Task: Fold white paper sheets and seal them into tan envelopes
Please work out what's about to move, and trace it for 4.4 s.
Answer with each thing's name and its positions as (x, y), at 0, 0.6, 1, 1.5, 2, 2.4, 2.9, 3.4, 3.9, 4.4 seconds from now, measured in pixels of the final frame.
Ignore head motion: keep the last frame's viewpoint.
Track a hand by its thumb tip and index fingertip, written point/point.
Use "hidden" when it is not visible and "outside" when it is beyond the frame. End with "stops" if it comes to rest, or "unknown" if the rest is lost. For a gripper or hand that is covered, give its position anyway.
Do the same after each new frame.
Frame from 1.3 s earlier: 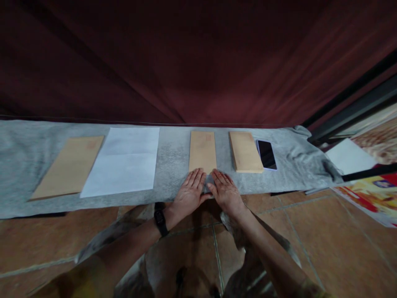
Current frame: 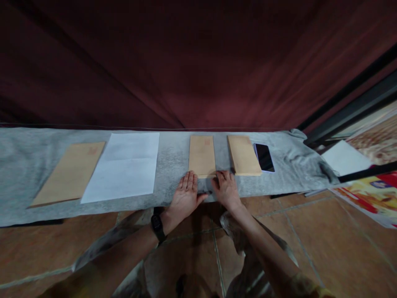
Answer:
left hand: (205, 195)/(197, 176) (203, 189)/(198, 175) (194, 174)/(190, 165) (195, 175)/(189, 168) (190, 177)/(188, 168) (190, 176)/(188, 169) (191, 179)/(192, 174) (195, 191)/(201, 181) (201, 195)/(203, 180) (201, 195)/(203, 179)
right hand: (213, 180)/(216, 174) (210, 172)/(211, 174) (210, 170)/(215, 172) (209, 173)/(213, 174) (215, 177)/(220, 174) (197, 189)/(195, 180) (199, 191)/(197, 180) (203, 191)/(199, 179) (204, 189)/(203, 178) (211, 186)/(210, 177)

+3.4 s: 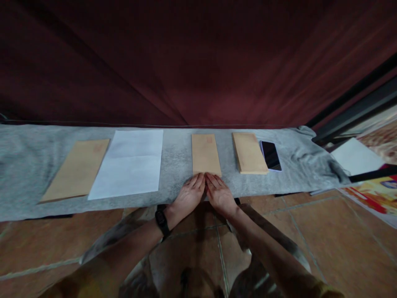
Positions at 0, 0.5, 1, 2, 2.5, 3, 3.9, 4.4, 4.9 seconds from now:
tan envelope: (205, 154) (206, 154) (205, 154) (206, 155) (206, 153) (208, 149) (197, 152) (203, 155) (202, 156)
left hand: (200, 190)/(206, 179) (206, 193)/(207, 178) (206, 193)/(208, 177) (205, 190)/(202, 176) (205, 190)/(202, 176) (205, 182)/(205, 169) (204, 173)/(204, 171) (201, 171)/(198, 169) (197, 172)/(193, 165)
right hand: (208, 189)/(203, 177) (209, 188)/(207, 176) (215, 184)/(214, 175) (221, 177)/(221, 172) (218, 173)/(220, 171) (219, 165)/(217, 165) (214, 176)/(208, 165) (215, 174)/(211, 169) (212, 183)/(205, 175)

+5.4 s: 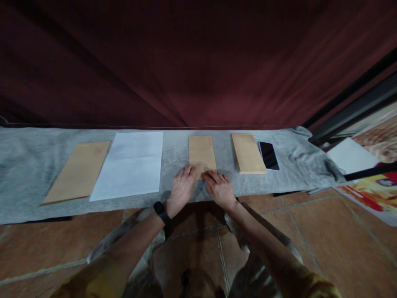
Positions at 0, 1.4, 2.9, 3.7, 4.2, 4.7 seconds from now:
tan envelope: (202, 156) (202, 156) (206, 152) (252, 145) (251, 151) (249, 151)
left hand: (194, 177)/(197, 173) (204, 195)/(203, 180) (195, 171)/(193, 167) (248, 162)/(242, 157) (248, 168)/(240, 162) (243, 171)/(238, 157)
right hand: (208, 183)/(203, 176) (206, 189)/(203, 178) (217, 166)/(223, 167) (266, 162)/(264, 163) (266, 168)/(263, 167) (266, 167)/(264, 165)

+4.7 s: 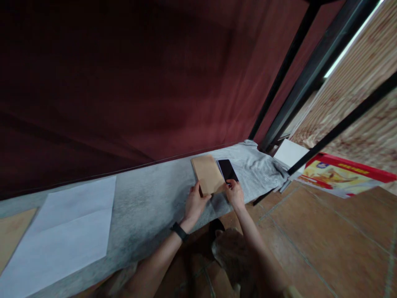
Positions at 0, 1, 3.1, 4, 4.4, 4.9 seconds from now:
white paper sheet: (65, 229) (65, 229) (48, 240) (112, 202) (102, 190) (144, 203)
left hand: (208, 195)/(201, 182) (202, 177)/(203, 176) unknown
right hand: (227, 185)/(227, 182) (222, 182)/(220, 180) (102, 215)/(105, 215) (144, 183)/(155, 189) (150, 176)/(149, 172) (179, 196)/(164, 192)

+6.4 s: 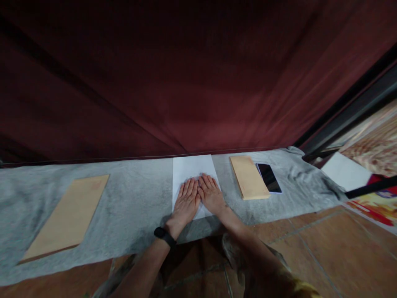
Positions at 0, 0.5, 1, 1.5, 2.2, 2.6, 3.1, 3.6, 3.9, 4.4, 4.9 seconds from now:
left hand: (197, 197)/(198, 182) (190, 197)/(191, 183) (184, 197)/(184, 182) (194, 201)/(196, 187) (192, 201)/(192, 187) (188, 199)/(186, 185) (198, 198)/(197, 184) (194, 198)/(189, 185) (192, 199)/(190, 185) (192, 199)/(190, 186) (190, 199)/(185, 186)
right hand: (199, 190)/(198, 179) (200, 191)/(202, 179) (202, 192)/(207, 179) (203, 191)/(207, 180) (198, 194)/(200, 182) (202, 194)/(205, 181) (202, 194)/(205, 181) (206, 193)/(211, 181) (199, 197)/(201, 183) (199, 198)/(200, 185) (202, 197)/(204, 184)

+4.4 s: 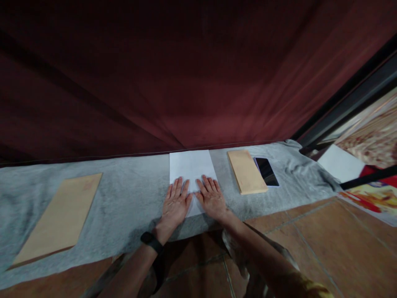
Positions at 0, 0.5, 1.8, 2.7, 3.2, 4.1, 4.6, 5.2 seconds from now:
white paper sheet: (193, 180) (193, 181) (194, 181) (195, 187) (194, 195) (194, 180) stops
left hand: (190, 196)/(188, 182) (188, 196)/(182, 182) (183, 220)/(195, 202) (177, 215)/(184, 212) (172, 216)/(184, 205) (177, 195)/(177, 195) (175, 193)/(175, 199) (173, 183)/(172, 188)
right hand: (197, 194)/(198, 181) (200, 193)/(202, 180) (216, 197)/(211, 185) (222, 197)/(210, 191) (217, 210)/(205, 200) (213, 194)/(216, 201) (214, 191)/(212, 195) (216, 184)/(215, 184)

